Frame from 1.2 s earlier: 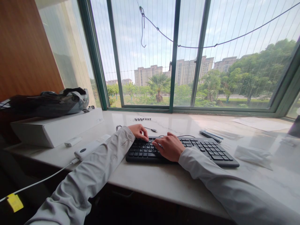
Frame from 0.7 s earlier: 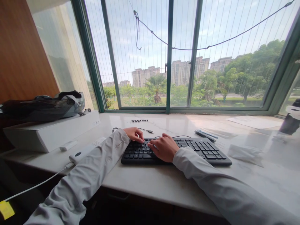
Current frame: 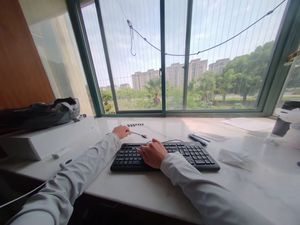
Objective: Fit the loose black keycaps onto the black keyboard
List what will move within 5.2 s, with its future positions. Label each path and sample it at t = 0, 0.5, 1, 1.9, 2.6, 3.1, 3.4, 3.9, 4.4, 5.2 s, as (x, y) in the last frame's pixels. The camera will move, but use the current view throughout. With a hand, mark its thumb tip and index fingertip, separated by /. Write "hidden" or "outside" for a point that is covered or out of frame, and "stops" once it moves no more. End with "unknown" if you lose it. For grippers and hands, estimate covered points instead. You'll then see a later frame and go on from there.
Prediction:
small black keycap: hidden hidden hidden hidden hidden (148, 136) (147, 139) (146, 137) (129, 142) (131, 148)
left hand: (133, 132)/(129, 134) (134, 125)/(133, 124) (134, 125)/(134, 125) (134, 125)/(134, 125) (137, 123)/(136, 124) (146, 136)/(146, 135) (146, 140)/(147, 139) (146, 140)/(147, 136) (128, 144)/(132, 142) (130, 149)/(132, 146)
right hand: (138, 150)/(145, 154) (144, 146)/(149, 151) (144, 146)/(149, 151) (144, 146)/(149, 152) (145, 144)/(150, 150) (149, 139)/(152, 139) (148, 139)/(150, 138) (149, 140)/(150, 140) (147, 142)/(148, 141) (147, 143)/(149, 144)

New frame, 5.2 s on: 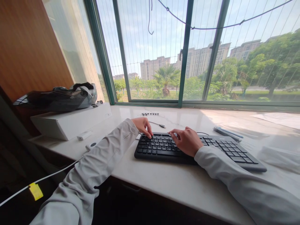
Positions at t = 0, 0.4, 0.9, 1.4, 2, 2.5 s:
right hand: (171, 134)/(171, 134) (170, 135)/(170, 136) (168, 136)/(168, 136) (168, 135)/(168, 136) (156, 141)/(157, 143) (154, 141)/(157, 144)

